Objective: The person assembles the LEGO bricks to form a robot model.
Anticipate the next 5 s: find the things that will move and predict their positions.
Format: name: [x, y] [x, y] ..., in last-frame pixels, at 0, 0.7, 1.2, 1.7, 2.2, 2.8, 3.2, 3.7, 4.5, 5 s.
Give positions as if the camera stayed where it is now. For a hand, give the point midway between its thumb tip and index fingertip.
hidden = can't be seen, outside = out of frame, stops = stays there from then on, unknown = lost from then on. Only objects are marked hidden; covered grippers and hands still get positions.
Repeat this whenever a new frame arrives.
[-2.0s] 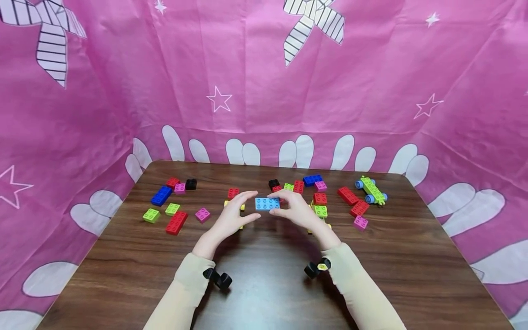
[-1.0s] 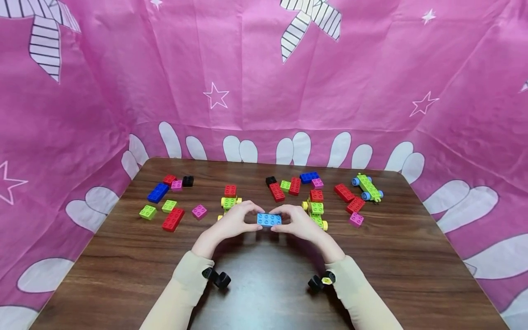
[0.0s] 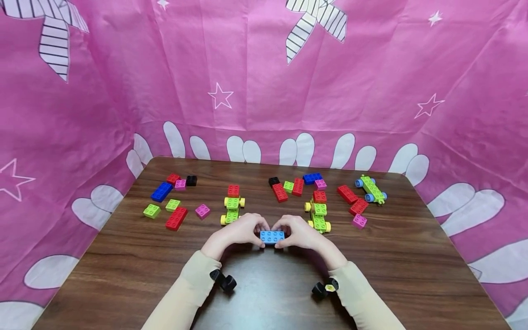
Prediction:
light blue 2x4 brick: [272, 237] [271, 251] [271, 258] stops
left hand: [271, 242] [270, 257] [269, 264] [268, 267] [268, 267] [268, 258] [271, 234] [284, 209] [290, 193] [290, 195]
right hand: [278, 241] [278, 257] [279, 264] stops

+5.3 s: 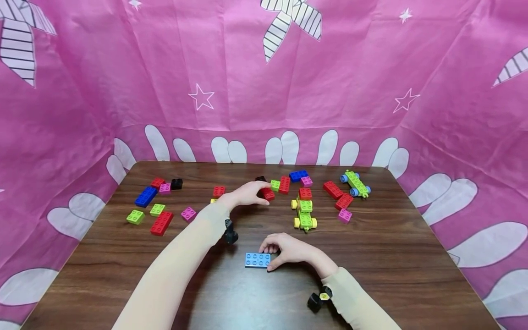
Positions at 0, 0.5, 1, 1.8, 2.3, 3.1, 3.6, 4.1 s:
red 2x4 brick: [267, 192] [267, 193] [267, 195] [267, 198] [267, 199] [270, 189] [267, 192] [258, 204]
left hand: [275, 195] [275, 196] [274, 198] [276, 200] [277, 202] [282, 192] [279, 196] [271, 209]

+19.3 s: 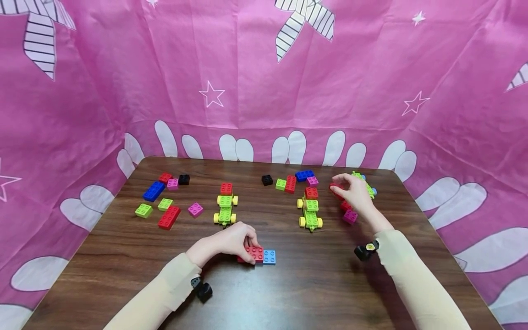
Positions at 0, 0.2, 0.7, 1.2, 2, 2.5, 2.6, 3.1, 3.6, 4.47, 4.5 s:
red 2x4 brick: [337, 188] [337, 188] [337, 188] [337, 188] [336, 188] [336, 187] [336, 186] [332, 181] [309, 203] [282, 245] [282, 246]
right hand: [339, 184] [340, 185] [343, 187] [345, 189] [343, 189] [344, 187] [343, 186] [338, 182] [313, 203] [284, 248] [283, 249]

